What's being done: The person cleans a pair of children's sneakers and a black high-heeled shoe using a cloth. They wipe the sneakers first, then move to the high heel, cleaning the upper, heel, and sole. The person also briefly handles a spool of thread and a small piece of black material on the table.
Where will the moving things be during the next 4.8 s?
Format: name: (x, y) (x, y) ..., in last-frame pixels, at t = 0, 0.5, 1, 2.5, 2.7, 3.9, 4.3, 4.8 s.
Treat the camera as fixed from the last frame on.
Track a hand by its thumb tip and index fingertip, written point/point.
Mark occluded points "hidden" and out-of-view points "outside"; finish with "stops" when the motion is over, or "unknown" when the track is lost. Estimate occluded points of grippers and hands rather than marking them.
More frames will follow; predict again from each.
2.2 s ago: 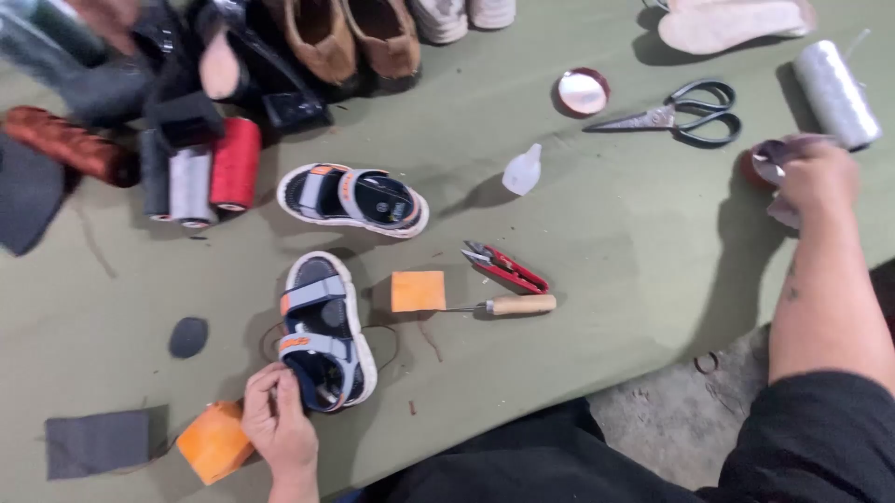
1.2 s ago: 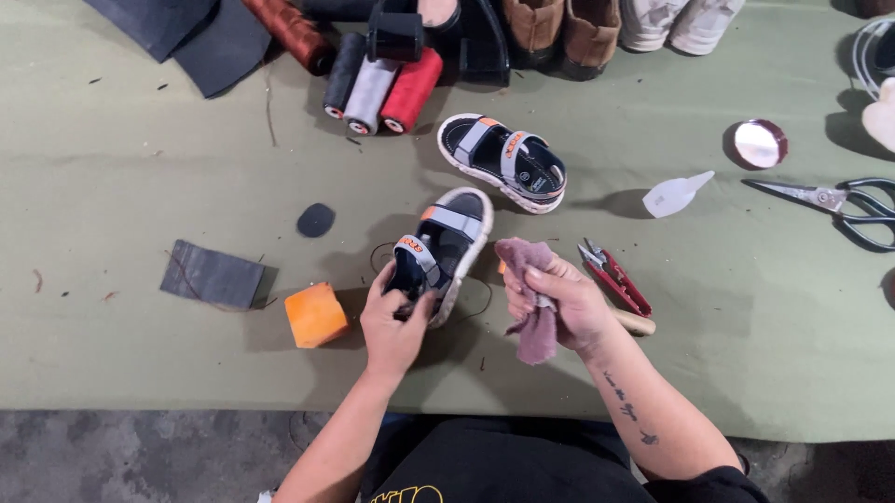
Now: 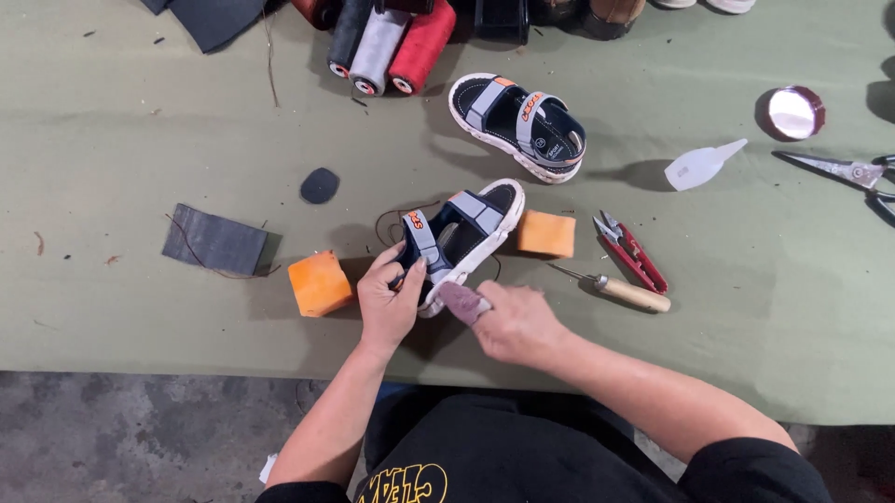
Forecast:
child's navy and grey sandal: (460, 243) (452, 238) (458, 219) (460, 210) (459, 215) (455, 203) (462, 202) (441, 208)
mauve cleaning cloth: (464, 302) (503, 241) (475, 267) (472, 259) (476, 263) (479, 253) (466, 275) (483, 247)
left hand: (422, 264)/(407, 295) (416, 262)/(406, 292) (460, 290)/(425, 250) (442, 285)/(444, 262) (445, 277)/(429, 259) (436, 265)/(453, 275) (437, 262)/(453, 268) (475, 280)/(460, 279)
right hand: (476, 319)/(486, 319) (499, 256)/(511, 265) (484, 283)/(499, 293) (465, 273)/(457, 271) (466, 272)/(457, 262) (473, 268)/(494, 283) (466, 290)/(482, 309) (471, 254)/(482, 269)

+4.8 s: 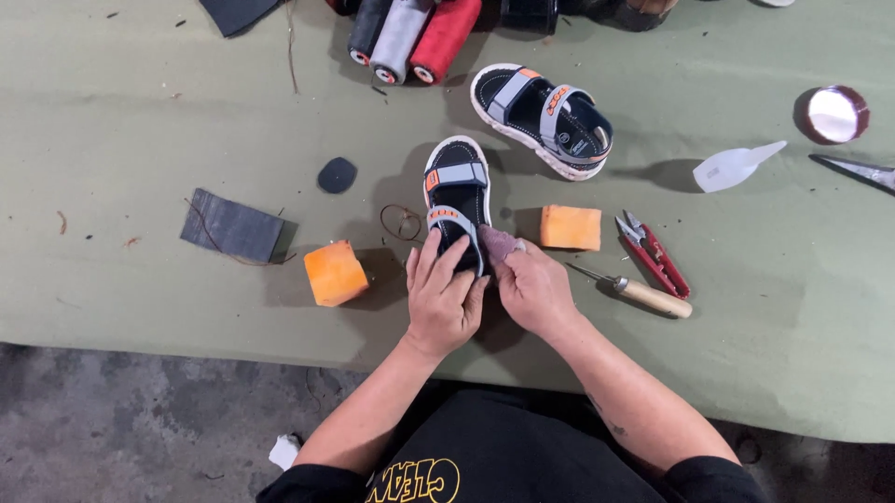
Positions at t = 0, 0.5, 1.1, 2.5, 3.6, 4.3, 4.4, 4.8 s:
child's navy and grey sandal: (457, 204) (452, 205) (435, 212) (427, 215) (428, 220) (453, 230) stops
mauve cleaning cloth: (499, 246) (488, 261) (485, 245) (465, 275) (506, 257) (485, 227) (486, 256) (495, 254)
orange wax block: (571, 228) (571, 228) (571, 228) (571, 228) (571, 228) (571, 228) (571, 228) (567, 258)
left hand: (490, 279)/(474, 277) (464, 277)/(464, 263) (462, 276)/(473, 258) (458, 293)/(460, 288) (460, 294)/(452, 304) (453, 291)/(433, 314) (450, 277)/(445, 297) (426, 261)/(429, 286)
right hand: (487, 253)/(497, 268) (487, 275)/(503, 291) (486, 266)/(502, 277) (469, 297)/(484, 311) (493, 290)/(502, 306) (477, 248)/(493, 261) (473, 272)/(491, 291) (490, 282)/(510, 296)

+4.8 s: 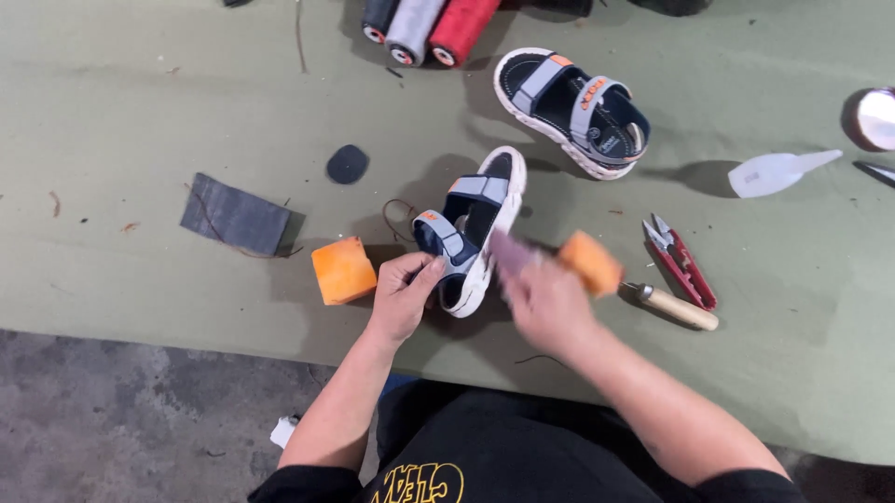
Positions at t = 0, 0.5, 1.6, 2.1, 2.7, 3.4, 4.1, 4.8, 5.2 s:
child's navy and grey sandal: (475, 231) (479, 234) (484, 226) (483, 228) (478, 225) (480, 224) (484, 223) (469, 198) (456, 196)
mauve cleaning cloth: (512, 254) (457, 334) (460, 351) (485, 298) (480, 294) (531, 210) (501, 281) (530, 170) (498, 228)
orange wax block: (590, 263) (561, 301) (590, 290) (584, 297) (628, 260) stops
left hand: (439, 259)/(442, 286) (447, 256)/(445, 283) (452, 256)/(454, 279) (452, 256)/(455, 275) (451, 251)/(454, 273) (455, 254)/(459, 273) (449, 250)/(452, 267) (492, 287)/(464, 258) (472, 284)/(454, 263)
right hand: (505, 283)/(526, 299) (448, 346)/(471, 363) (476, 364)/(493, 373) (493, 322)/(513, 337) (490, 317)/(507, 328) (519, 236)/(535, 254) (499, 302)/(515, 312) (519, 184)/(531, 194) (477, 242)/(502, 260)

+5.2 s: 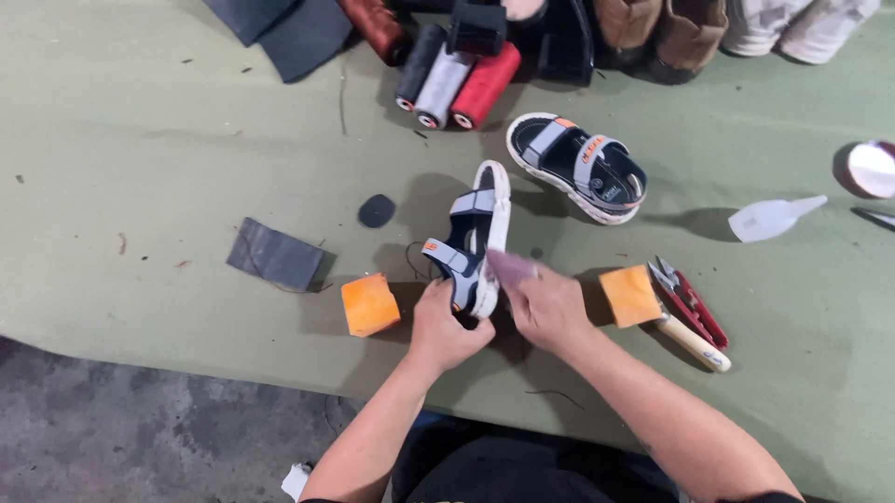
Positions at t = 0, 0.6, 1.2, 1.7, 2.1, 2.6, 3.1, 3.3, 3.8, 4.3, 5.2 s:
mauve cleaning cloth: (510, 268) (515, 239) (502, 188) (512, 280) (502, 259) (525, 201) (528, 203) (513, 270) (518, 262) (510, 274) (515, 308)
left hand: (488, 322)/(471, 302) (480, 314)/(462, 298) (484, 314)/(470, 302) (484, 318)/(469, 301) (480, 314)/(462, 302) (482, 319)/(475, 303) (486, 316)/(476, 298) (484, 319)/(476, 301) (489, 319)/(479, 296) (487, 321)/(481, 294) (490, 315)/(486, 292)
right hand: (491, 280)/(515, 299) (512, 260)/(520, 273) (497, 202)/(516, 218) (498, 293)/(513, 306) (485, 274)/(508, 290) (510, 219)/(527, 238) (521, 220)/(534, 234) (505, 286)/(517, 305) (510, 281)/(524, 295) (507, 288)/(525, 311) (502, 310)/(494, 294)

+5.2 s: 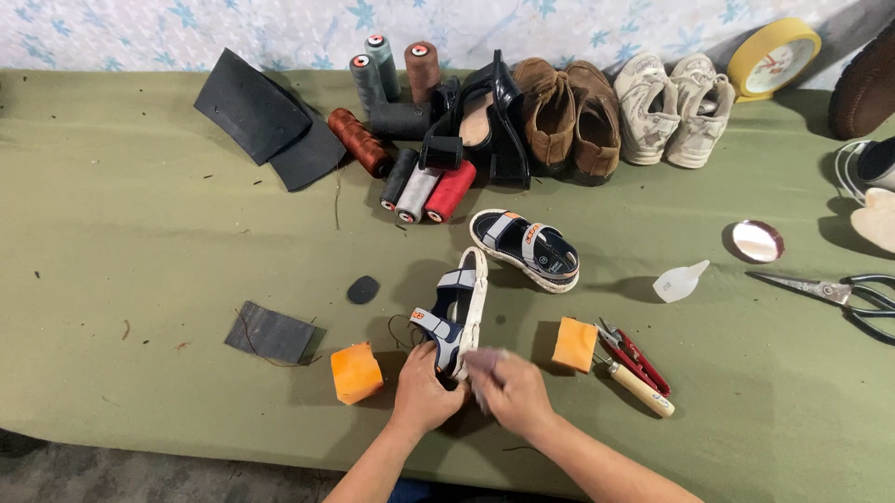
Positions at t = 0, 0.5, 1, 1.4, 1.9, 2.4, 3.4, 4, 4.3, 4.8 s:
child's navy and grey sandal: (454, 317) (456, 319) (454, 320) (452, 321) (449, 317) (446, 318) (445, 312) (433, 302) (444, 305) (474, 280)
mauve cleaning cloth: (482, 367) (487, 350) (487, 346) (498, 305) (479, 326) (481, 287) (473, 337) (490, 327) (456, 372) (481, 400)
left hand: (463, 377)/(458, 357) (460, 383)/(457, 361) (460, 382)/(454, 360) (462, 380)/(456, 359) (455, 381)/(456, 356) (458, 378)/(453, 353) (457, 373)/(450, 364) (415, 337)/(409, 314) (426, 346)/(416, 316) (501, 344)/(472, 311)
right hand: (472, 369)/(465, 356) (480, 355)/(469, 343) (488, 357)/(491, 365) (497, 310)/(500, 332) (478, 340)/(480, 348) (479, 294)/(482, 308) (475, 344)/(488, 359) (491, 319)/(504, 336) (453, 373)/(472, 385) (481, 374)/(489, 384)

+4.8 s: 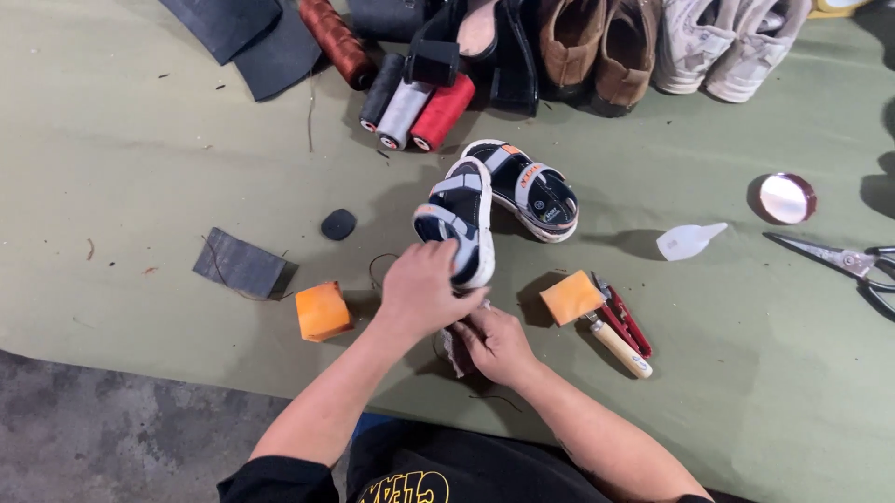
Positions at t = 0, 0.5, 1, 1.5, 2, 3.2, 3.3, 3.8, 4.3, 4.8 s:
child's navy and grey sandal: (457, 224) (458, 223) (460, 227) (453, 228) (443, 224) (270, 119) (218, 67) (196, 49) (201, 58) (201, 58)
child's navy and grey sandal: (524, 190) (524, 190) (520, 188) (531, 206) (537, 226) (292, 124) (237, 72) (273, 70) (268, 59) (268, 59)
left hand: (481, 295)/(453, 258) (500, 252)/(498, 250) (545, 257)/(549, 221) (551, 270)/(536, 264) (511, 285)/(511, 264) (257, 122)/(228, 120) (211, 70)/(164, 59) (257, 104)/(252, 90) (352, 87)/(327, 41) (465, 102)/(441, 52)
right hand: (457, 323)/(464, 333) (450, 332)/(461, 336) (458, 331)/(460, 336) (449, 334)/(460, 338) (449, 334)/(458, 337) (453, 349)/(471, 356) (455, 352)/(472, 359) (461, 348)/(462, 349) (453, 343)/(471, 351) (447, 338)/(444, 340)

